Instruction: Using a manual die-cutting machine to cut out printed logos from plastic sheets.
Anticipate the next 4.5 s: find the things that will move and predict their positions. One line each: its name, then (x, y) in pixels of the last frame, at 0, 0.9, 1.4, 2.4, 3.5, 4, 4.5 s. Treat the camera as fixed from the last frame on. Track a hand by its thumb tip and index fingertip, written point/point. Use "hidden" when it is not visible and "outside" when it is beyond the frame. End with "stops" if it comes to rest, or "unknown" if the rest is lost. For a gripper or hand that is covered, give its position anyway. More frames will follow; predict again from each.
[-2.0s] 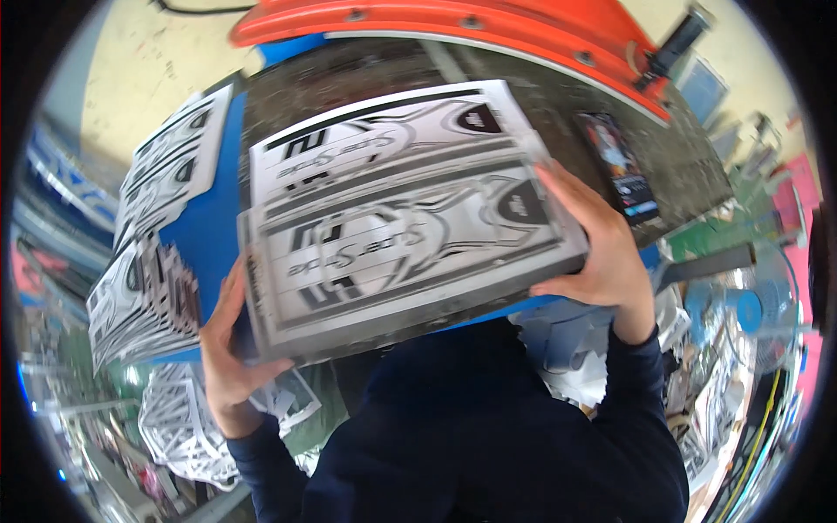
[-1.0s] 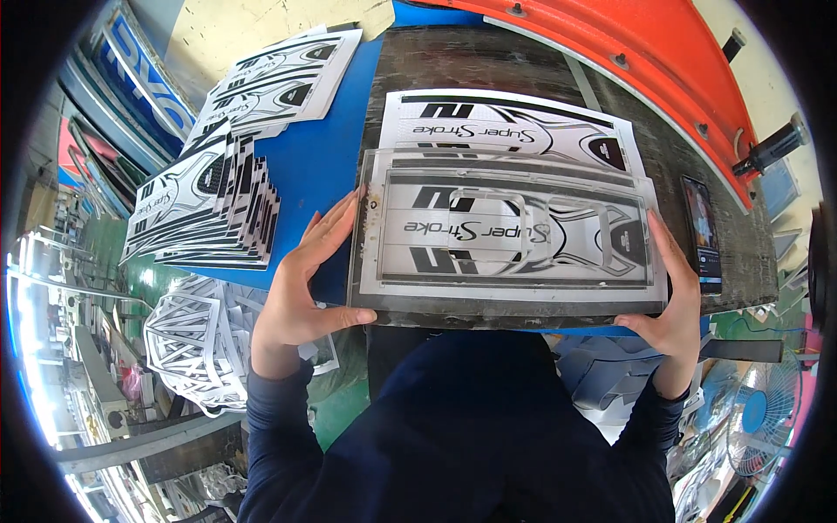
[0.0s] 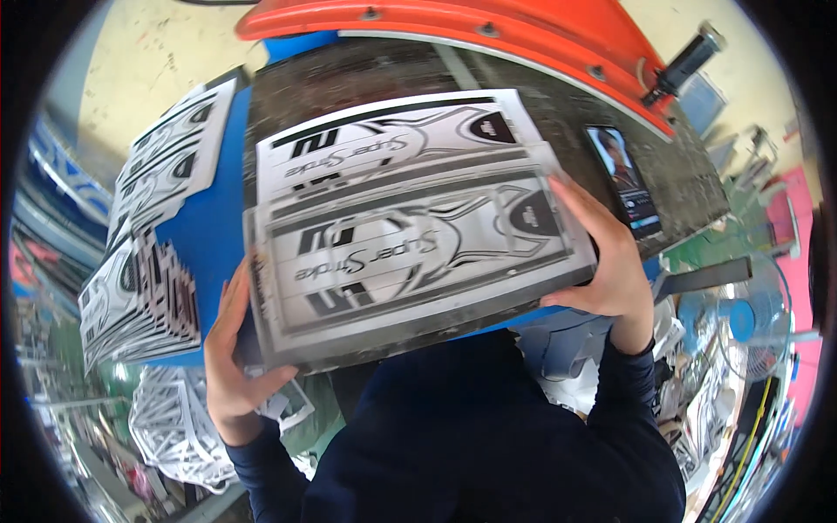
orange press swing arm: (484, 24) (484, 24) outside (457, 49) (378, 143) (373, 149) (423, 135)
left hand: (296, 376)/(255, 266) (253, 370)/(227, 245) (232, 355)/(220, 236) (386, 437)/(219, 124) unknown
right hand: (546, 298)/(559, 182) (606, 209)/(629, 132) (674, 23)/(671, 28) (699, 229)/(639, 73) (684, 97)/(730, 76) (680, 103)/(727, 47) unknown

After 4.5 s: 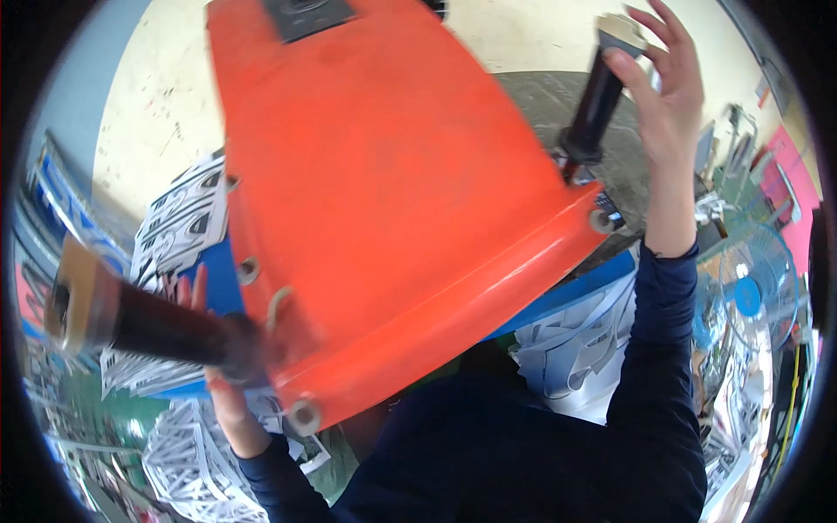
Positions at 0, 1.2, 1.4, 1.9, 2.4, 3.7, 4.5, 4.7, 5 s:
clear acrylic cutting die: hidden (396, 273) (401, 274) (384, 276) (372, 271) (581, 125) (581, 133) (583, 125) (578, 134)
orange press swing arm: (392, 183) (418, 56) (419, 49) (415, 63) stops
cut-out logo piece: hidden hidden hidden hidden hidden (426, 265) (361, 189) (206, 240) hidden
left hand: (205, 380)/(173, 290) (317, 372)/(271, 280) (319, 375)/(268, 281) (309, 376)/(256, 280) (264, 372)/(240, 262) (410, 320)/(403, 256) (347, 230)/(341, 223) (177, 253)/(175, 229) (55, 336)/(48, 319)
right hand: (614, 54)/(652, 5) (606, 31)/(611, 45) (603, 27)/(606, 40) (521, 225)/(518, 160) (453, 326)/(462, 262) (614, 222)/(553, 179) (608, 218)/(551, 171) (617, 216)/(567, 167) (644, 212)/(589, 164)

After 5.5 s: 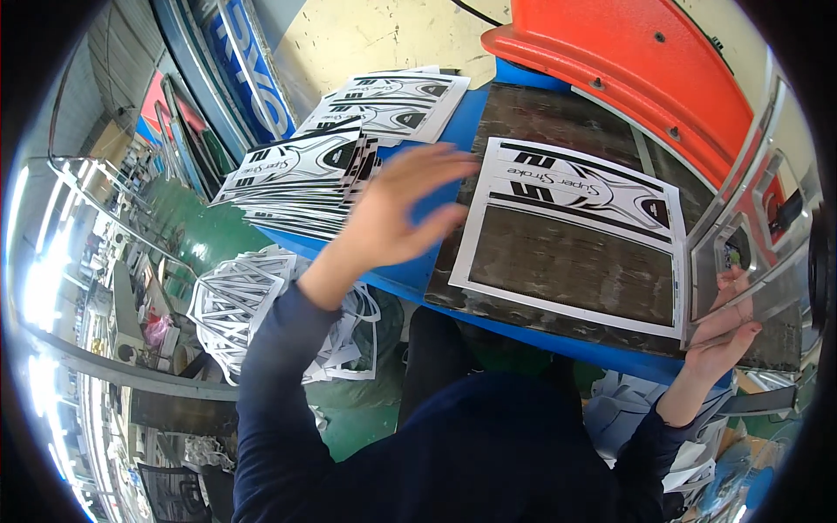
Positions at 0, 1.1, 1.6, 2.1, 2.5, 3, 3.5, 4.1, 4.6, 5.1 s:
clear acrylic cutting die: (745, 222) (584, 224) (571, 234) (570, 240) (583, 247) stops
left hand: (451, 219)/(465, 167) (474, 284)/(462, 174) (462, 282)/(465, 184) (454, 283)/(462, 189) (436, 278)/(454, 190) (435, 277)/(447, 192) stops
right hand: (757, 332)/(740, 268) (617, 300)/(643, 250) (603, 313)/(629, 264) (607, 320)/(634, 250) (641, 329)/(687, 243) (635, 334)/(682, 243) stops

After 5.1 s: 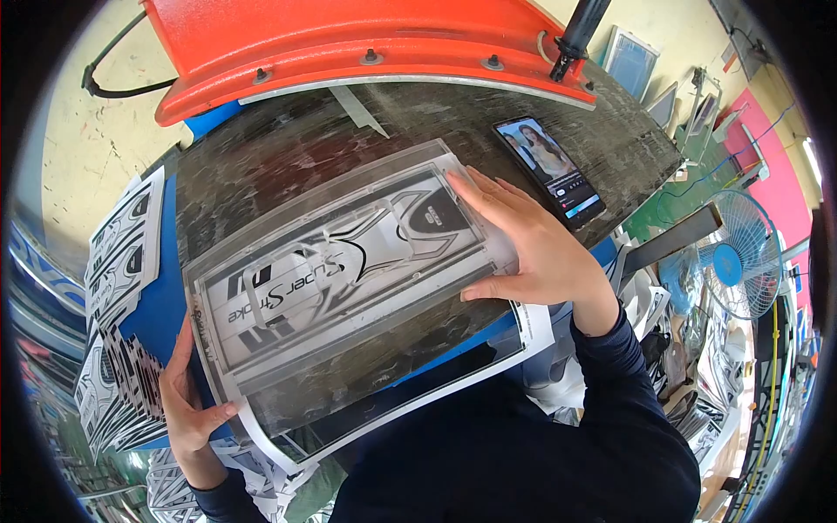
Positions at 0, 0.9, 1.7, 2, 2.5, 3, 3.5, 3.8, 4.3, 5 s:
clear acrylic cutting die: (343, 265) (347, 266) (324, 274) (325, 270) (324, 274) (340, 266) stops
orange press swing arm: (360, 33) (360, 33) (360, 33) (360, 33) (360, 33) (360, 33) (353, 15) (345, 26) (309, 121) (300, 215)
left hand: (239, 410)/(195, 313) (239, 411)/(198, 311) (256, 409)/(202, 312) (257, 406)/(202, 310) (258, 406)/(204, 311) (245, 397)/(189, 300) (229, 388)/(174, 295) (214, 390)/(158, 297) (194, 451)/(68, 274) unknown
right hand: (468, 300)/(455, 172) (471, 297)/(452, 179) (493, 290)/(465, 178) (492, 291)/(464, 175) (492, 292)/(469, 181) (594, 25)/(613, 15) outside outside/(576, 7) (547, 141)/(444, 26) (573, 0)/outside

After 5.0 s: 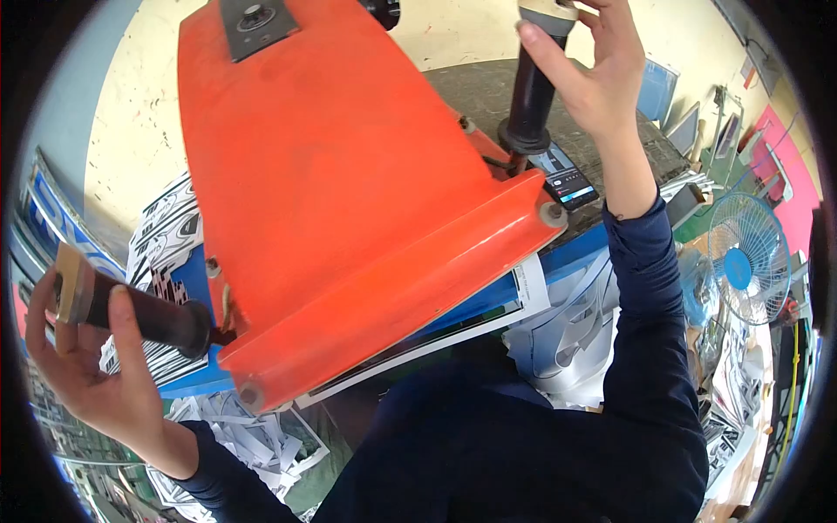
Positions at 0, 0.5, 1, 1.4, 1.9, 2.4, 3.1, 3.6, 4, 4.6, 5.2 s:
clear acrylic cutting die: (375, 230) (375, 230) (375, 230) (375, 230) (375, 230) (375, 230) (375, 230) (356, 233) (336, 207) (456, 83) (490, 93)
orange press swing arm: (347, 190) (335, 195) (340, 201) (379, 179) (394, 106) (384, 57) (365, 50) stops
cut-out logo piece: hidden hidden hidden hidden hidden hidden hidden hidden (358, 249) (378, 228) (376, 226)
left hand: (105, 296)/(54, 270) (101, 303)/(68, 294) (100, 344)/(61, 329) (241, 316)/(182, 260) (296, 330)/(234, 249) (282, 331)/(234, 257) (283, 337)/(236, 262) (289, 330)/(235, 254) (290, 329)/(234, 256) (359, 263)/(351, 201) (371, 269)/(365, 203)
right hand: (527, 28)/outside (505, 46)/(538, 23) (516, 31)/outside (563, 17)/outside (593, 32)/(555, 8) (562, 24)/(570, 43) (437, 202)/(451, 138) (401, 275)/(405, 217) (402, 242)/(412, 190) (499, 172)/(478, 146) (525, 165)/(490, 140)

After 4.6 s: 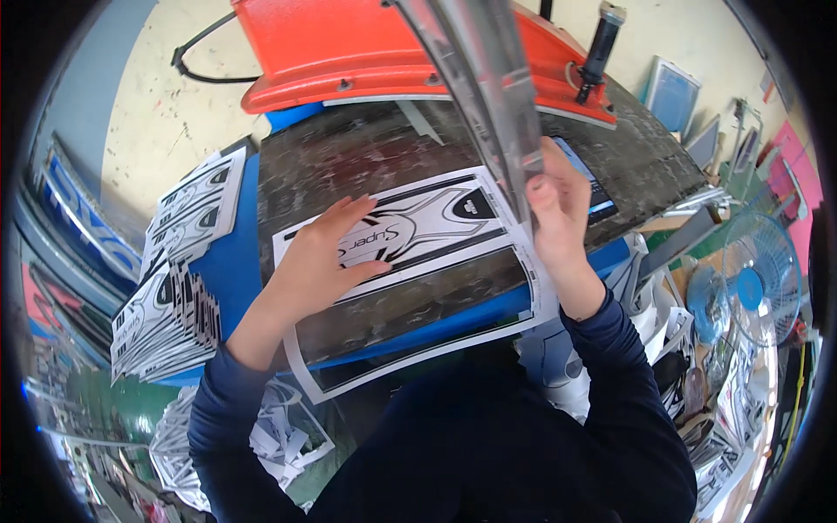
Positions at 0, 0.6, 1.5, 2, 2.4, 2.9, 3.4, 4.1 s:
clear acrylic cutting die: (484, 92) (519, 102) (528, 76) (520, 67) (526, 73) (512, 91) (501, 75) (487, 35)
printed two-logo plastic sheet: (412, 272) (412, 272) (412, 272) (412, 272) (395, 316) hidden hidden hidden
cut-out logo piece: (399, 233) (397, 231) (90, 247) (135, 322) stops
printed two-logo plastic sheet: (196, 203) (196, 203) (196, 203) (196, 203) (196, 203) (196, 203) (191, 206) (181, 215)
left hand: (378, 266)/(373, 203) (390, 272)/(386, 205) (72, 276)/(66, 260) (203, 347)/(173, 311) (282, 392)/(272, 364) (105, 438)/(81, 425) (223, 232)/(202, 227) (162, 218)/(156, 213)
right hand: (523, 185)/(502, 156) (549, 179)/(514, 150) (575, 179)/(549, 146) (595, 163)/(550, 139) (616, 171)/(567, 138) (603, 181)/(552, 151) (521, 201)/(506, 174) (495, 218)/(492, 174)

